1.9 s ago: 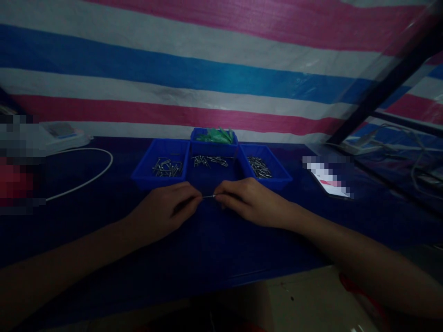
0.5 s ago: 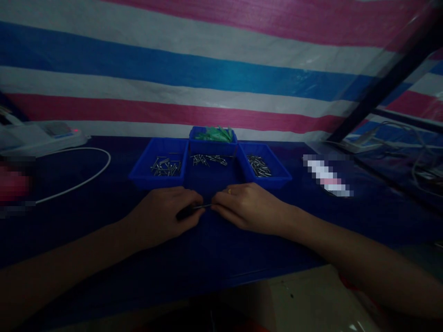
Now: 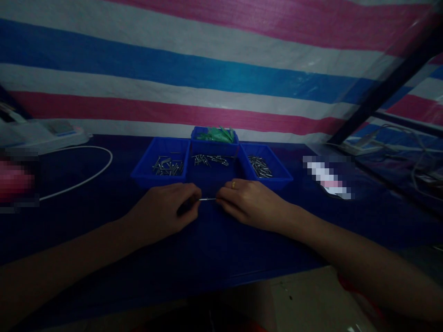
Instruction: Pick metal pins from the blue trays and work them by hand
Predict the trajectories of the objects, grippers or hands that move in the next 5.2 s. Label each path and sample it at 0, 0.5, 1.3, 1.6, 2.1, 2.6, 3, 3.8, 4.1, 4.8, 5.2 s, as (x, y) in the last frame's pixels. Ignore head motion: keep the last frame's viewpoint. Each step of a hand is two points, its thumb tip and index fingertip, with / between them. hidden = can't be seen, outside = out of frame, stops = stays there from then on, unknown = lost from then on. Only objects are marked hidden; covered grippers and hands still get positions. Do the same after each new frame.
silver metal pin: (208, 199) (210, 198) (207, 199) (206, 204) (208, 217) (210, 209) (210, 198) (211, 206) (208, 199) (209, 200) (212, 205)
left hand: (196, 204)/(198, 203) (200, 202)/(201, 200) (200, 203)/(201, 200) (203, 210)/(207, 204) (202, 217)/(209, 216) (205, 213)/(205, 210) (198, 204)/(199, 203) (201, 206)/(203, 205) (198, 206)/(198, 208) (195, 205)/(195, 209) (199, 207)/(198, 211)
right hand: (221, 203)/(223, 205) (223, 202)/(223, 204) (220, 206)/(221, 207) (218, 207)/(220, 209) (214, 218)/(221, 214) (215, 213)/(221, 213) (221, 201)/(225, 202) (220, 210)/(224, 211) (219, 202)/(220, 201) (221, 203)/(220, 204) (223, 209)/(227, 209)

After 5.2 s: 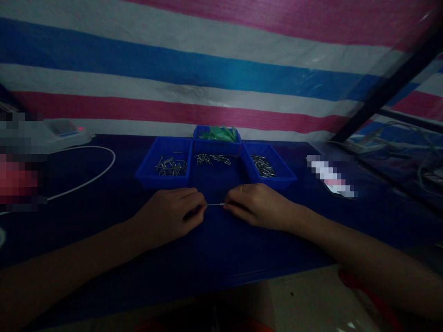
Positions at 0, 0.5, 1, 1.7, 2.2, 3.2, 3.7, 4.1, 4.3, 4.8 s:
silver metal pin: (215, 205) (213, 210) (217, 216) (213, 209) (216, 212) (216, 204) (214, 205) (215, 215) (213, 210) (216, 204)
left hand: (203, 206)/(202, 210) (212, 217)/(216, 206) (211, 217)/(221, 213) (209, 215)/(212, 210) (210, 213)/(212, 213) (204, 207)/(206, 208) (211, 211)/(215, 205) (212, 219)/(217, 216) (209, 211)/(205, 211) (211, 214)/(205, 210)
right hand: (227, 208)/(230, 209) (224, 214)/(225, 213) (223, 215)/(225, 216) (225, 213)/(227, 214) (224, 216)/(227, 218) (228, 208)/(230, 208) (226, 210)/(225, 210) (224, 216)/(221, 214) (225, 216)/(221, 210) (229, 206)/(229, 207)

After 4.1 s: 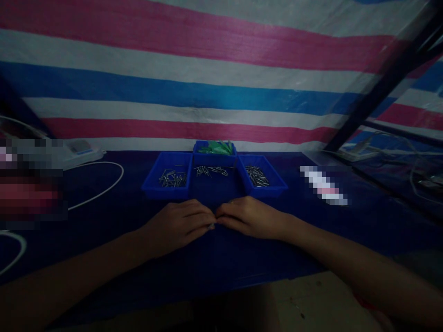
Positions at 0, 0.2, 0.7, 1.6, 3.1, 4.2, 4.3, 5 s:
silver metal pin: (213, 224) (210, 219) (213, 214) stops
left hand: (209, 227)/(214, 225) (207, 221)/(204, 220) (209, 223)/(203, 220) (201, 218)/(203, 219) (204, 214)/(208, 221) (203, 215)/(206, 225) (203, 214)/(206, 224) (202, 213)/(211, 217)
right hand: (221, 224)/(218, 223) (221, 225)/(218, 219) (225, 215)/(225, 216) (228, 216)/(228, 217) (229, 211)/(230, 213) (229, 215)/(229, 218) (228, 217)/(229, 219) (226, 219)/(227, 219)

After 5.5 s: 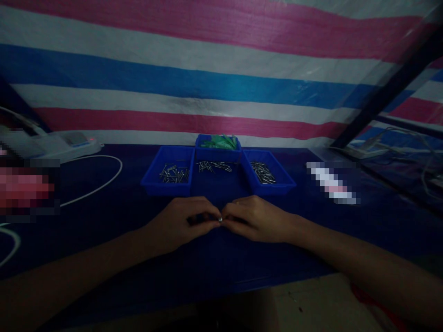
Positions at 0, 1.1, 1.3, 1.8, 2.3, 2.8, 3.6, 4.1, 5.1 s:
silver metal pin: (219, 219) (217, 207) (218, 206) (219, 206) (217, 214) (218, 207) stops
left hand: (216, 222)/(220, 221) (207, 212)/(209, 212) (206, 211)/(210, 209) (207, 212)/(209, 213) (209, 216)/(212, 212) (209, 212)/(210, 211) (208, 211)/(210, 207) (208, 210)/(210, 207) (206, 209)/(207, 209)
right hand: (226, 225)/(225, 226) (230, 210)/(233, 212) (230, 210)/(233, 212) (231, 210)/(232, 211) (226, 221)/(228, 222) (230, 209)/(230, 211) stops

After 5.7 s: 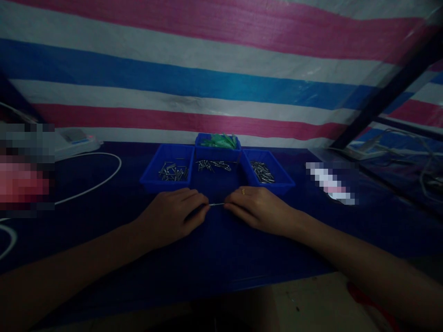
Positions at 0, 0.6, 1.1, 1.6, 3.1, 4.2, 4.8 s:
silver metal pin: (216, 204) (217, 204) (215, 202) (244, 162) hidden hidden hidden
left hand: (206, 209)/(207, 206) (206, 209)/(207, 206) (204, 205)/(203, 206) (202, 208)/(202, 205) (201, 213)/(199, 213) (203, 214)/(201, 211) (205, 211)/(204, 208)
right hand: (226, 208)/(228, 209) (228, 207)/(228, 209) (231, 215)/(226, 214) (256, 170)/(255, 172) (212, 197)/(210, 185) (228, 206)/(224, 209) (222, 209)/(225, 211)

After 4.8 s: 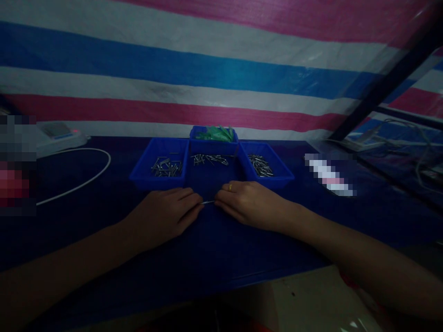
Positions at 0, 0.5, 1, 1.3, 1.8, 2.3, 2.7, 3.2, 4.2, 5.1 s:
silver metal pin: (208, 202) (208, 212) (206, 211) (207, 202) (207, 200) (210, 195) (210, 196) (211, 193) (208, 198) (208, 202)
left hand: (201, 208)/(199, 205) (204, 214)/(210, 210) (202, 213)/(203, 212) (199, 210)/(199, 209) (193, 206)/(196, 207) (198, 204)/(200, 205) (200, 200)/(203, 206) (199, 198)/(202, 205) (195, 192)/(198, 205) (206, 209)/(211, 200)
right hand: (219, 205)/(222, 207) (212, 215)/(218, 216) (213, 217)/(217, 214) (217, 205)/(221, 205) (218, 201)/(222, 203) (220, 194)/(221, 195) (219, 196)/(220, 196) (220, 194)/(224, 194) (218, 204)/(223, 204) (217, 206)/(221, 206)

